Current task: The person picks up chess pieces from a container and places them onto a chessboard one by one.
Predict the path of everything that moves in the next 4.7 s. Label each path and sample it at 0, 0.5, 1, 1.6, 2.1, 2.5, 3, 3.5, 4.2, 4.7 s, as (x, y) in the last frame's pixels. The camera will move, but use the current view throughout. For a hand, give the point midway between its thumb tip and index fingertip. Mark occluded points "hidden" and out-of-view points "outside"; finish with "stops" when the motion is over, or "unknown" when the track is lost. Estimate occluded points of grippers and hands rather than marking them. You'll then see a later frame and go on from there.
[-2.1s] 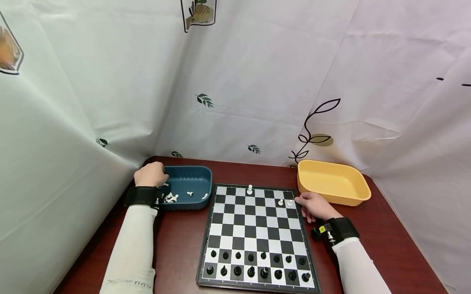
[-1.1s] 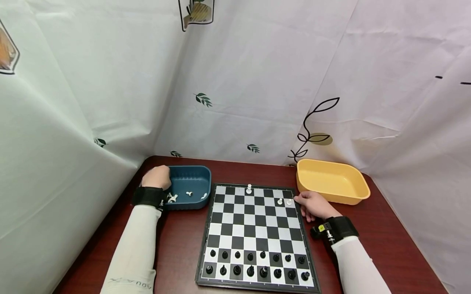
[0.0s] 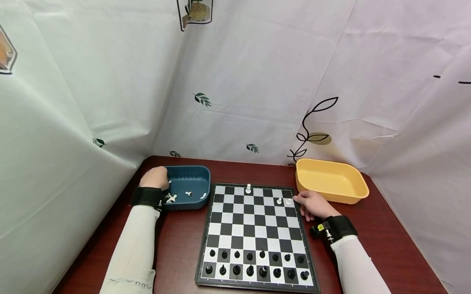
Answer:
tall white chess piece: hidden hidden hidden (170, 178) (181, 170) (189, 166) (202, 167) (214, 169) (243, 175) (261, 181)
left hand: (164, 183) (168, 185) (168, 179) (168, 173) (180, 168) (189, 168) (203, 167) (217, 168) (247, 174) (266, 180)

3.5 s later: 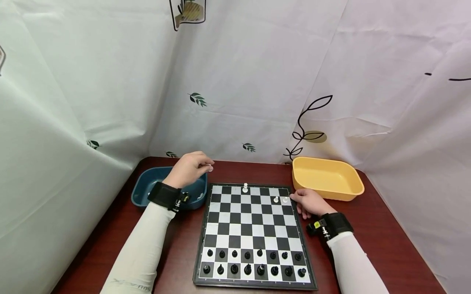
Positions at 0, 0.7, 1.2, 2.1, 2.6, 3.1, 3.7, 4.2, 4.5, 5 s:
tall white chess piece: (210, 169) (239, 174) (257, 180) (266, 184) (272, 187) (275, 191) stops
left hand: (213, 168) (244, 173) (263, 179) (270, 183) (273, 187) (276, 192) (276, 193) (277, 187) (269, 175) (239, 159)

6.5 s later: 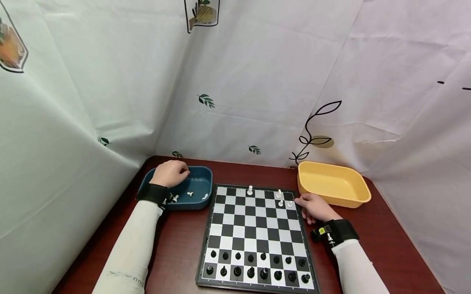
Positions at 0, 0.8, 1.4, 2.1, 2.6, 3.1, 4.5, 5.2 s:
white chess pawn: hidden (179, 181) (179, 182) (180, 179) (188, 166) (208, 167) (260, 189) (271, 200)
left hand: (188, 172) (176, 182) (177, 186) (178, 182) (187, 168) (208, 170) (261, 190) (272, 201)

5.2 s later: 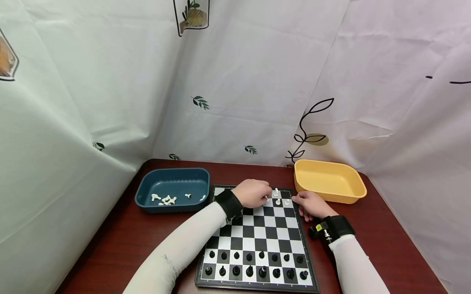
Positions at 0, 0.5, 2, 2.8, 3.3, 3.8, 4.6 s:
left hand: (269, 200) (271, 203) (225, 170) (182, 164) (180, 176) (188, 196) (185, 192)

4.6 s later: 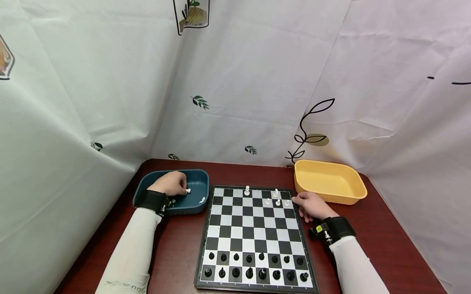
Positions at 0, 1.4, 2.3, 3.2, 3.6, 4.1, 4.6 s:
white chess pawn: (188, 190) (193, 178) (212, 176) (240, 187) (250, 192) (257, 199) (258, 201)
left hand: (184, 193) (191, 177) (213, 175) (242, 187) (253, 192) (259, 200) (260, 202)

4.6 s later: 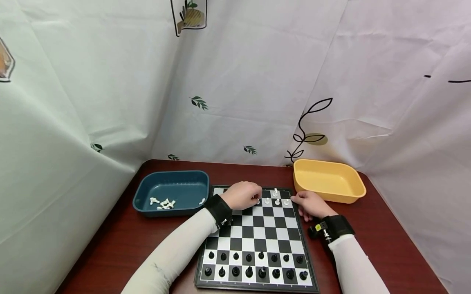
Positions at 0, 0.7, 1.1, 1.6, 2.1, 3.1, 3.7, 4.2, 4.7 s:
blue plastic tray: (171, 194) (171, 194) (171, 194) (171, 194) (171, 194) (172, 197) (169, 202) stops
small white chess piece: (202, 201) (202, 201) (202, 201) (202, 201) (202, 201) (202, 201) (202, 201) (202, 201) (201, 212)
left hand: (260, 202) (259, 199) (250, 189) (226, 175) (203, 174) (184, 192) (195, 206) (200, 214) (201, 214)

